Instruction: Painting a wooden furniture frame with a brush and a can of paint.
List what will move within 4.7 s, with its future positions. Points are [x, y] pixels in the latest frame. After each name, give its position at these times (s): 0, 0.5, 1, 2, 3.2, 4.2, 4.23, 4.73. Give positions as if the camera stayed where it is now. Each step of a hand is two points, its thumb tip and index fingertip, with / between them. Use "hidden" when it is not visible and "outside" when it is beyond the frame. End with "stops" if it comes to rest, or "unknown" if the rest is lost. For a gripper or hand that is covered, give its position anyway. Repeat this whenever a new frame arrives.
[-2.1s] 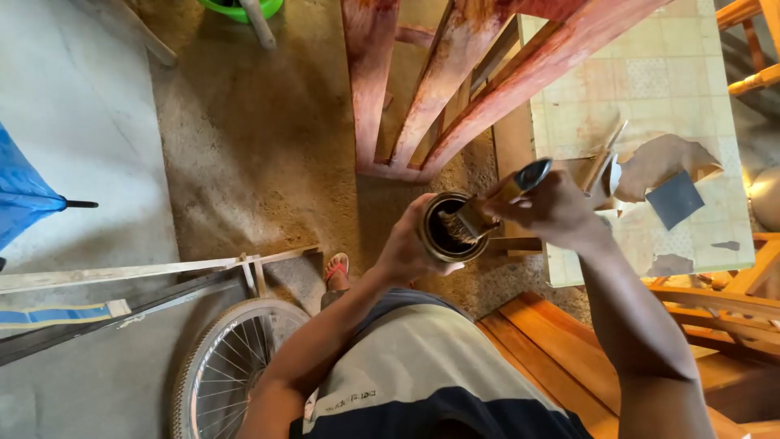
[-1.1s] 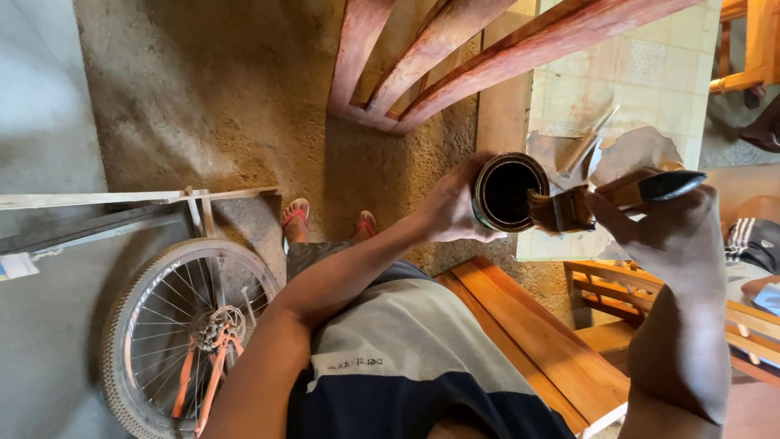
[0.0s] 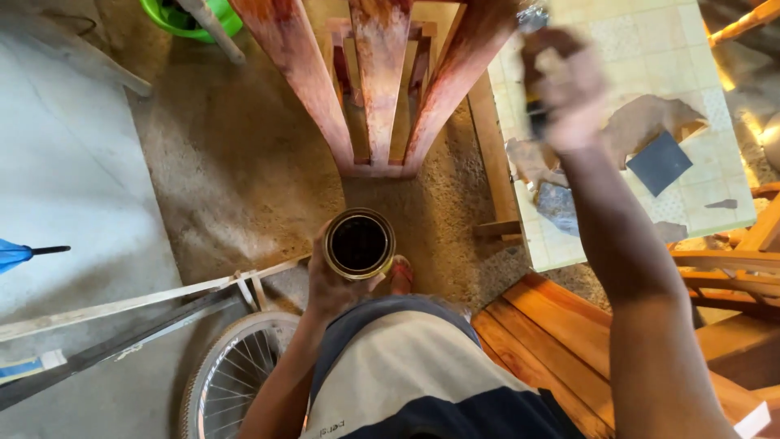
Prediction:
open green and yellow paint can: [360, 244] [352, 249] [351, 251] [357, 250] [378, 250] [435, 228] [434, 228] [411, 220]
paintbrush with yellow and black handle: [534, 67] [527, 70] [544, 67] [577, 61] [621, 49] [445, 209] [440, 214] [445, 196]
left hand: [382, 276]/[337, 223] [375, 278]/[329, 231] [374, 278]/[326, 231] [380, 278]/[337, 233] [399, 282]/[352, 230] [442, 269]/[413, 201] [441, 269]/[412, 200] [418, 261]/[383, 194]
right hand: [534, 47]/[540, 43] [528, 67]/[523, 99] unknown

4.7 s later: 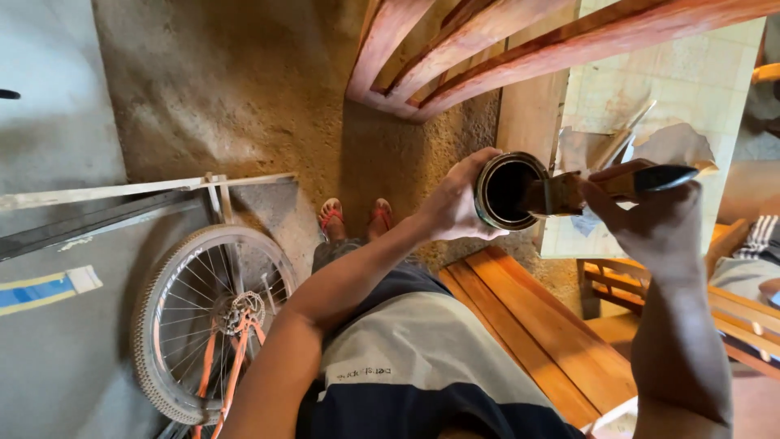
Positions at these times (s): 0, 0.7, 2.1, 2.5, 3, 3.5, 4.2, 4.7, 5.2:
open green and yellow paint can: [512, 191] [470, 176] [380, 221] [374, 218] [371, 216] [371, 214] [363, 196] [364, 198] [378, 195]
paintbrush with yellow and black handle: [600, 188] [594, 167] [566, 84] [559, 76] [608, 83] [475, 58] [571, 112] [512, 86] [522, 85]
left hand: [495, 232]/[496, 155] [463, 215]/[461, 141] [398, 245]/[358, 196] [391, 241]/[351, 195] [391, 238]/[349, 192] [389, 236]/[351, 189] [374, 221]/[345, 169] [373, 221]/[345, 171] [386, 220]/[362, 169]
right hand: [584, 181]/[594, 178] [588, 163]/[593, 157] [572, 75]/[568, 79] [562, 77]/[546, 83] [614, 24]/[621, 60] [467, 63]/[464, 66] [583, 92]/[570, 93] [508, 68]/[505, 72] [559, 86]/[542, 87]

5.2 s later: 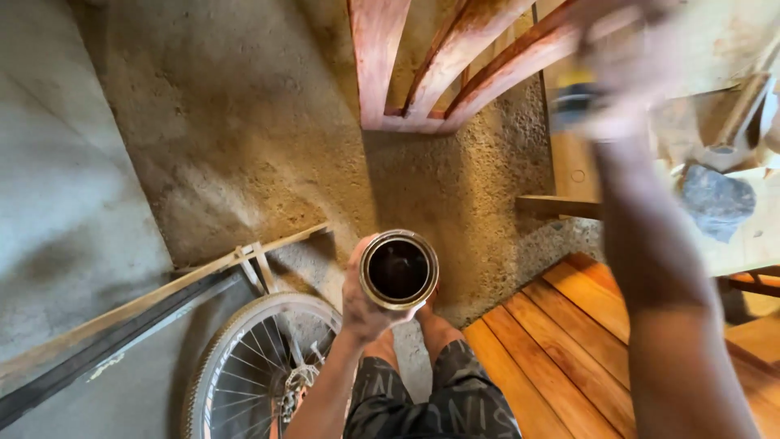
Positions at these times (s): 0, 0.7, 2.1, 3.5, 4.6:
open green and yellow paint can: [399, 270] [474, 247] [588, 191] [357, 268] [275, 286]
paintbrush with yellow and black handle: [585, 67] [486, 240] [680, 158] outside outside
left hand: [417, 300]/[369, 242] [484, 289]/[444, 214] [583, 249]/[548, 153] [390, 326]/[312, 221] [318, 343]/[213, 248]
right hand: [665, 48]/[627, 60] [484, 258]/[476, 235] [656, 169]/[668, 157] [478, 45]/[474, 34] outside

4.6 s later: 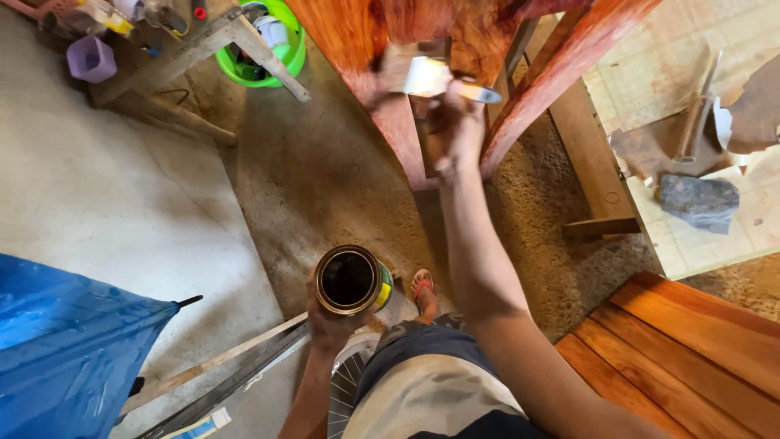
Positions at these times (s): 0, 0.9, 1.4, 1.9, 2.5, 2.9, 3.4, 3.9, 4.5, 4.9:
open green and yellow paint can: [351, 280] [405, 283] [431, 283] [426, 257] [427, 233] [441, 222] [447, 225] [456, 224] [474, 225] [447, 242]
paintbrush with yellow and black handle: [441, 82] [467, 78] [470, 82] [472, 99] [461, 176] [457, 201] [453, 213] [470, 209] [514, 203] [494, 173]
left hand: [374, 309]/[323, 264] [432, 305]/[378, 271] [455, 298]/[413, 272] [444, 270]/[405, 246] [431, 241]/[414, 221] [452, 235]/[429, 213] [458, 238]/[435, 215] [466, 241]/[443, 214] [486, 247]/[457, 213] [464, 261]/[427, 227]

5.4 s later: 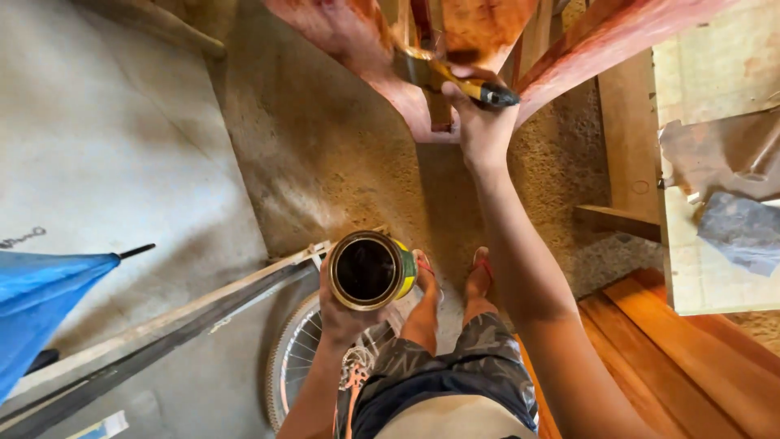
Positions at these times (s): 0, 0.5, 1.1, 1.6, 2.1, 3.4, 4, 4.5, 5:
open green and yellow paint can: [370, 270] [364, 275] [353, 279] [355, 278] [378, 252] [410, 217] [434, 208] [446, 204] [452, 198]
paintbrush with yellow and black handle: [453, 78] [470, 57] [451, 96] [453, 101] [449, 96] [446, 118] [463, 179] [448, 198] [463, 196]
left hand: [392, 307]/[343, 244] [385, 314]/[333, 255] [374, 316]/[328, 258] [378, 311]/[331, 254] [401, 278]/[359, 236] [421, 229]/[396, 205] [443, 224]/[421, 197] [454, 219]/[435, 192] [462, 217]/[438, 188]
right hand: [444, 84]/[457, 71] [456, 72]/[473, 55] [445, 95]/[455, 90] [454, 93]/[461, 89] [445, 97]/[451, 95] [441, 125]/[446, 120] [458, 181]/[459, 175] [446, 202]/[443, 199] [456, 194]/[462, 193]

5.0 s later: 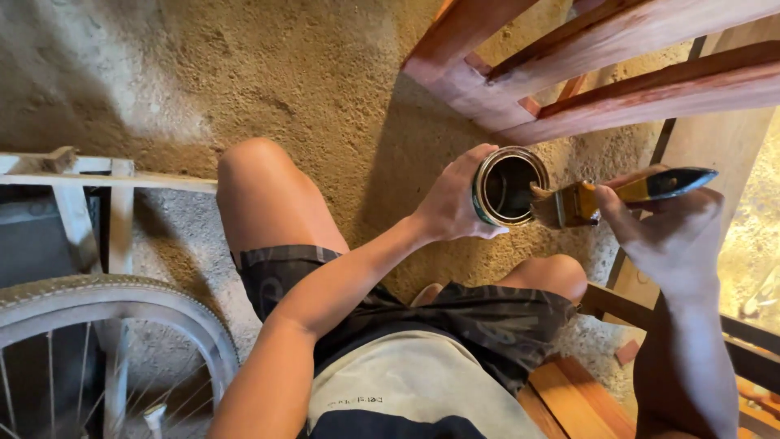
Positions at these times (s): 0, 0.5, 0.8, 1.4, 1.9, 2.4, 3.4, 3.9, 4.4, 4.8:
open green and yellow paint can: [511, 187] [480, 195] [435, 200] [363, 193] [378, 200] [373, 195] [372, 213] [354, 204] [386, 200] [404, 200]
paintbrush with yellow and black handle: [615, 195] [610, 148] [656, 57] [673, 4] [662, 24] [509, 60] [520, 62] [468, 68] [532, 33] [617, 16]
left hand: [505, 232]/[496, 151] [481, 236]/[470, 157] [439, 242]/[418, 165] [366, 222]/[342, 167] [380, 240]/[361, 176] [374, 238]/[342, 181] [376, 259]/[340, 196] [363, 244]/[324, 177] [386, 242]/[356, 177] [407, 244]/[381, 170]
right hand: [600, 185]/[610, 186] [617, 147]/[618, 143] [653, 67]/[669, 61] [658, 9]/[680, 11] [659, 12]/[670, 17] [510, 51]/[516, 52] [513, 70]/[521, 68] [473, 61]/[482, 62] [531, 35]/[537, 34] [614, 20]/[606, 37]

